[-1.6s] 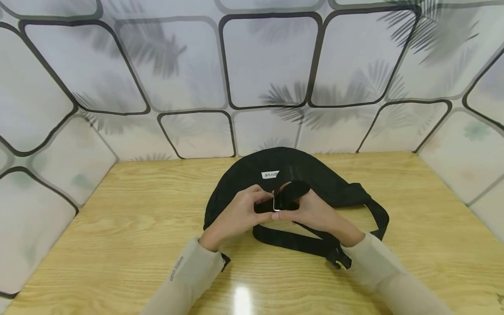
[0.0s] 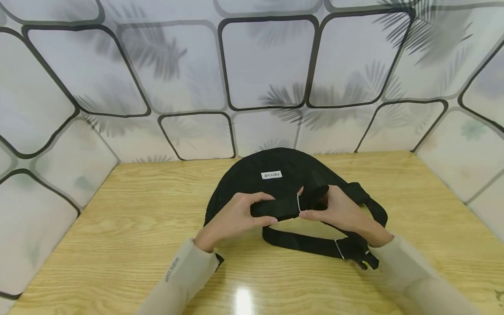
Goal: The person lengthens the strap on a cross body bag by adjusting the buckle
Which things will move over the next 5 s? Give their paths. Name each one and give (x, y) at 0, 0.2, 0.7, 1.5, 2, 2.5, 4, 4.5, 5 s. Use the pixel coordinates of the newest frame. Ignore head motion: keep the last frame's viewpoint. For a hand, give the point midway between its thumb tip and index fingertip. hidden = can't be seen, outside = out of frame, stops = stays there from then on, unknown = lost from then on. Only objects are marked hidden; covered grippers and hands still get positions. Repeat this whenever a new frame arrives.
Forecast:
left hand: (278, 211) (277, 211) (273, 211) (265, 213) (255, 213) (244, 212) (293, 200) (305, 206) (305, 207)
right hand: (299, 206) (304, 203) (312, 202) (324, 206) (324, 200) (328, 201) (312, 200) (309, 203) (321, 199)

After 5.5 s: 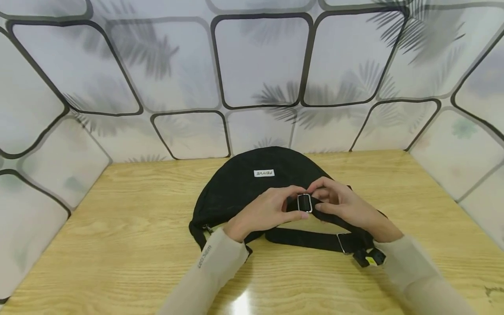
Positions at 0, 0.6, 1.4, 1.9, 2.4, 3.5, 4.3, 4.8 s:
right hand: (311, 200) (310, 203) (316, 209) (311, 206) stops

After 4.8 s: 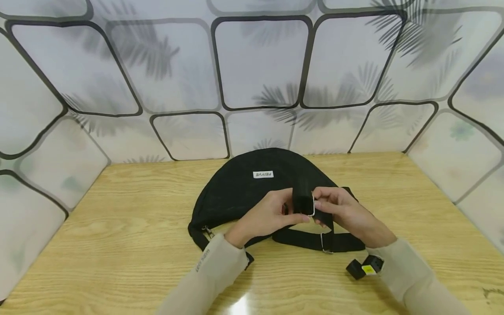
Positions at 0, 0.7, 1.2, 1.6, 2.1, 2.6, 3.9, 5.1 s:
left hand: (306, 214) (304, 207) (305, 205) (301, 206) (298, 205) (291, 205) (282, 211) (255, 218)
right hand: (313, 205) (307, 197) (300, 197) (302, 201) (312, 200) (328, 201) (346, 211) (349, 215)

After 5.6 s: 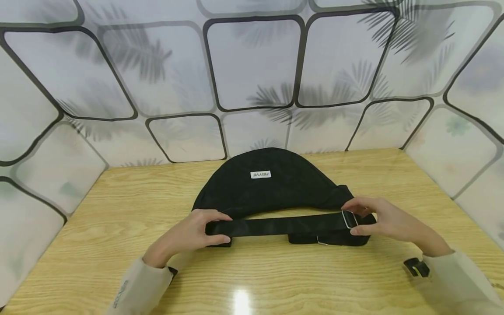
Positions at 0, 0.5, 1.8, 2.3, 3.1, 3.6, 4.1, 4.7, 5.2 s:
left hand: (232, 230) (221, 237) (270, 292) (251, 292) (193, 268) (177, 261) (172, 232) (173, 230) (184, 252)
right hand: (344, 220) (350, 225) (361, 224) (365, 227) (384, 220) (385, 218) (377, 217) (379, 224) (366, 236)

